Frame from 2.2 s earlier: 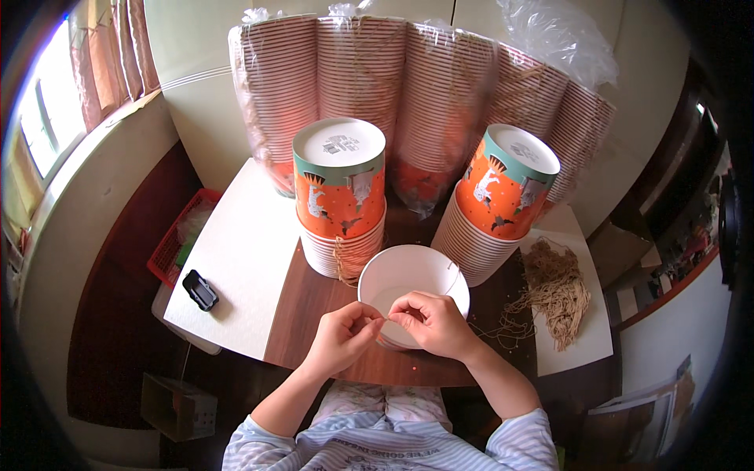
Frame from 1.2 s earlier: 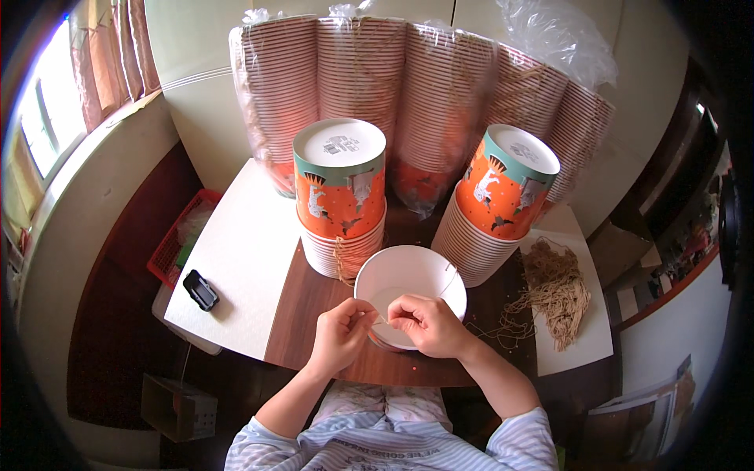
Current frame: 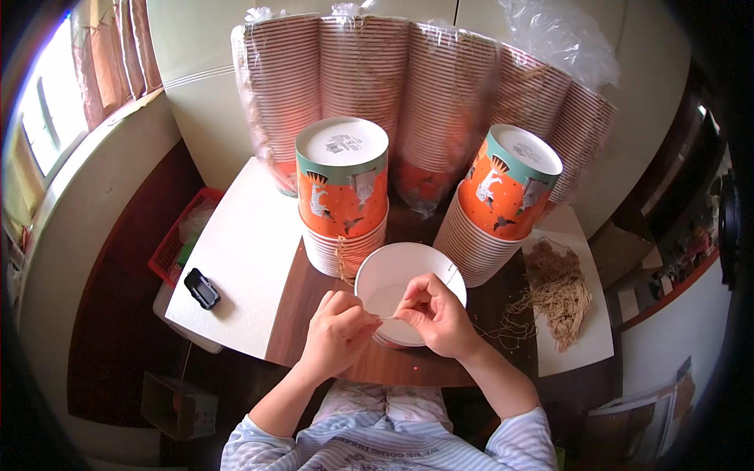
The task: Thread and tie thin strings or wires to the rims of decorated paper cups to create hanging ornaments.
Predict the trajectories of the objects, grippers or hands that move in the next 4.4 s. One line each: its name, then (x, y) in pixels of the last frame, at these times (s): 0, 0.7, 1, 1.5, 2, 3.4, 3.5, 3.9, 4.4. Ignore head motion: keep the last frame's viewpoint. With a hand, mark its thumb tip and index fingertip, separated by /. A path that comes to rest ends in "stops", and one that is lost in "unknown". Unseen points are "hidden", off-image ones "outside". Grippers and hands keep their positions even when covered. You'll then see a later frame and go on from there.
orange decorated paper cup: (410, 292) (410, 298) (409, 289) (412, 286) (411, 288) (424, 287) (426, 286) (435, 288) (441, 288)
thin twine string: (388, 318) (430, 335) (445, 328) (439, 331) (439, 332) (441, 326) (442, 327) (446, 326) (457, 318)
left hand: (375, 326)/(374, 320) (365, 341)/(368, 335) (379, 352)/(381, 344) (388, 350)/(391, 346) (389, 346)/(392, 347) (394, 322)/(397, 325) (395, 321)/(400, 324) (403, 321)/(398, 326) (390, 313)/(382, 315)
right hand: (396, 313)/(404, 300) (383, 378)/(386, 350) (411, 348)/(416, 346) (400, 359)/(403, 355) (403, 356)/(404, 357) (402, 358)/(403, 362) (402, 358)/(404, 364) (406, 356)/(410, 362) (422, 344)/(432, 348)

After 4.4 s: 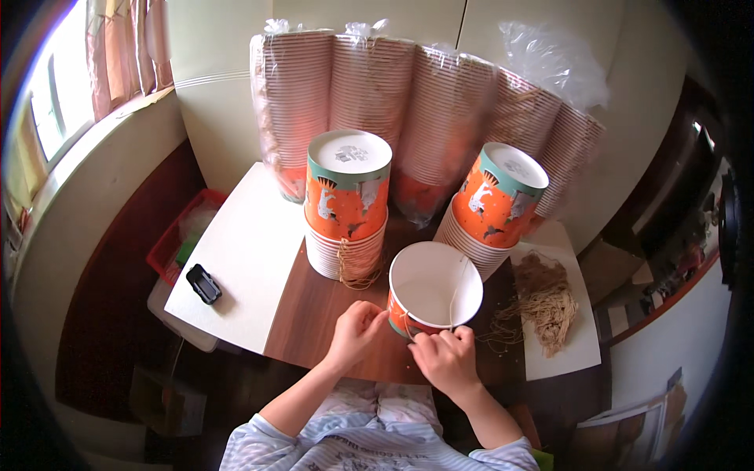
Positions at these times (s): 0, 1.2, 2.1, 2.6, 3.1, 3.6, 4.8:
orange decorated paper cup: (435, 290) (343, 144) (348, 183) stops
orange decorated paper cup: (500, 194) (500, 194) (500, 194) (500, 194) (500, 194) (499, 196) (622, 150)
thin twine string: (449, 323) (344, 223) (353, 278) (353, 278) hidden hidden hidden
left hand: (386, 314)/(379, 316) (284, 145)/(295, 151) (300, 191)/(304, 199) (301, 195)/(305, 197) (308, 267)/(306, 275) (359, 342)/(351, 342) (360, 340)/(354, 340)
right hand: (416, 343)/(426, 346) (406, 155)/(395, 159) (387, 197)/(381, 195) (387, 200)/(382, 198) (472, 225)/(478, 198) (518, 200)/(532, 191) (644, 240)/(647, 230)

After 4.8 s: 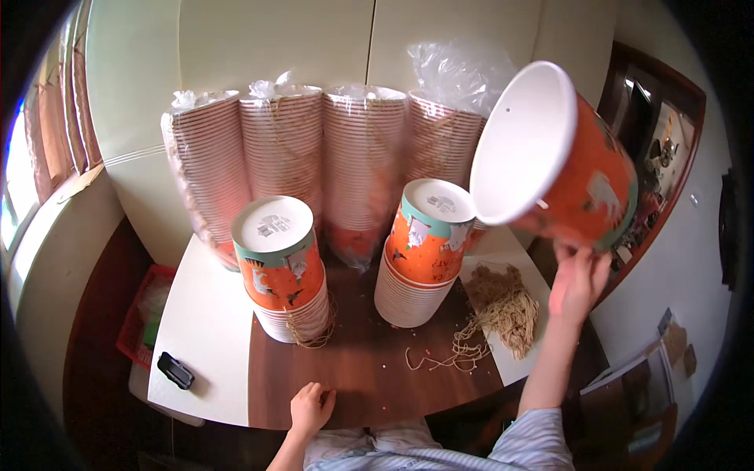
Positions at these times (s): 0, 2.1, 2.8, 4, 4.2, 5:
orange decorated paper cup: (554, 159) (386, 342) stops
thin twine string: hidden hidden (355, 381) (353, 385) (353, 385) (343, 362)
left hand: (333, 392)/(328, 392) (351, 370)/(335, 342) (353, 388)/(355, 384) (348, 391)/(349, 385) (348, 390)/(349, 384) (341, 365)/(335, 363)
right hand: (590, 247)/(592, 233) (374, 382)/(372, 379) (362, 376)/(361, 373) (360, 388)/(359, 384) (361, 389)/(360, 385) (354, 360)/(354, 354)

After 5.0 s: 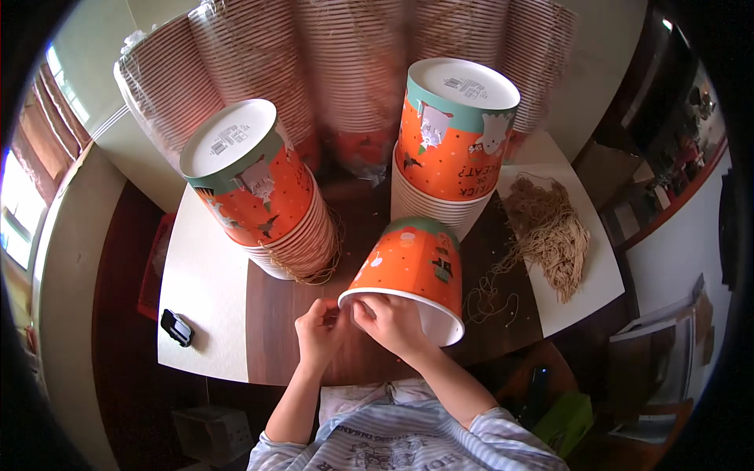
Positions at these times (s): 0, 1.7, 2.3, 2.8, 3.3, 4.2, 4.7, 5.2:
orange decorated paper cup: (406, 280) (426, 317) (427, 314) (431, 312) (407, 283) (399, 286) stops
thin twine string: (346, 305) (363, 350) (367, 338) (376, 340) (372, 328) (357, 324) (356, 309) (353, 307)
left hand: (346, 308)/(339, 305) (363, 356)/(359, 349) (371, 356)/(368, 346) (372, 356)/(364, 339) (365, 338)/(362, 332) (299, 326)/(299, 325) (356, 320)/(357, 313) (343, 307)/(345, 305)
right hand: (359, 303)/(358, 296) (380, 338)/(374, 332) (378, 332)/(379, 328) (383, 340)/(380, 339) (377, 326)/(376, 324) (396, 332)/(385, 312) (381, 312)/(371, 310) (375, 329)/(377, 326)

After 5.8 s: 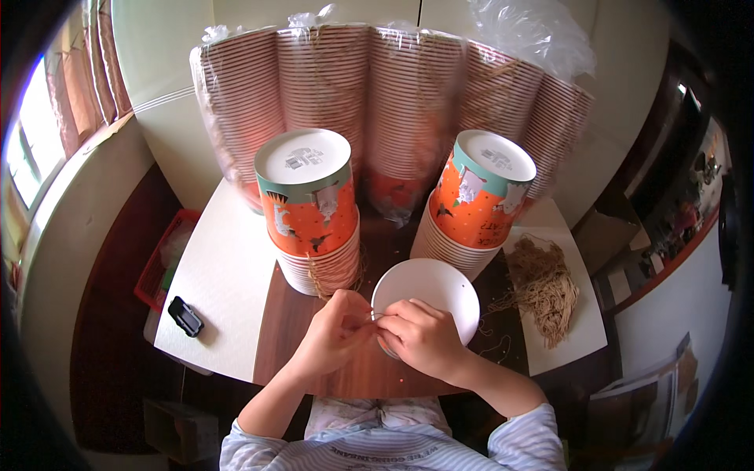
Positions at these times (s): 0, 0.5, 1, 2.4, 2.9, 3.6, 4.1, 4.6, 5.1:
thin twine string: (376, 318) (379, 329) (375, 328) (378, 329) (383, 328) (383, 338) (386, 338) (387, 346) (387, 357)
left hand: (371, 326)/(363, 310) (361, 342)/(361, 327) (363, 333)/(366, 324) (375, 333)/(374, 329) (367, 335)/(374, 336) (372, 337)/(383, 333) (378, 341)/(375, 336) (368, 350)/(372, 343) (373, 369)/(375, 361)
right hand: (385, 332)/(384, 326) (387, 326)/(388, 320) (386, 329)/(385, 323) (385, 330)/(384, 324) (396, 336)/(389, 322) (389, 335)/(392, 331) (393, 329)/(394, 329) (401, 341)/(402, 339) (394, 369)/(399, 365)

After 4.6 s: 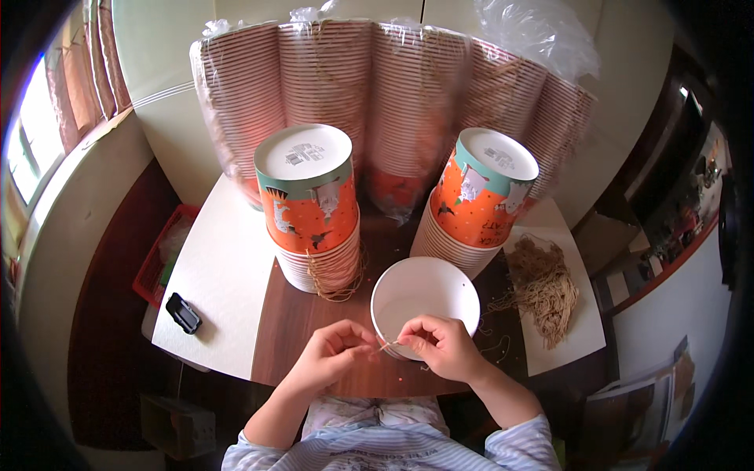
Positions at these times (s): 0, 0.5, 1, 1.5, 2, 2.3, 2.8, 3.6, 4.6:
orange decorated paper cup: (425, 306) (422, 307) (419, 304) (419, 304) (417, 305) (411, 303) stops
thin twine string: (388, 345) (387, 356) (383, 357) (384, 359) (383, 361) (384, 363) (380, 360) (382, 374) (385, 381)
left hand: (368, 349)/(372, 341) (373, 367)/(374, 360) (370, 370)/(368, 366) (370, 376)/(372, 368) (373, 372)/(374, 365) (372, 371)/(375, 364) (366, 374)/(369, 362) (379, 384)/(380, 385) (380, 396)/(380, 396)
right hand: (401, 340)/(402, 337) (394, 368)/(399, 364) (390, 368)/(388, 367) (388, 369)/(387, 368) (387, 370)/(386, 369) (386, 375)/(384, 373) (396, 387)/(391, 378) (375, 409)/(374, 405) (377, 414)/(379, 412)

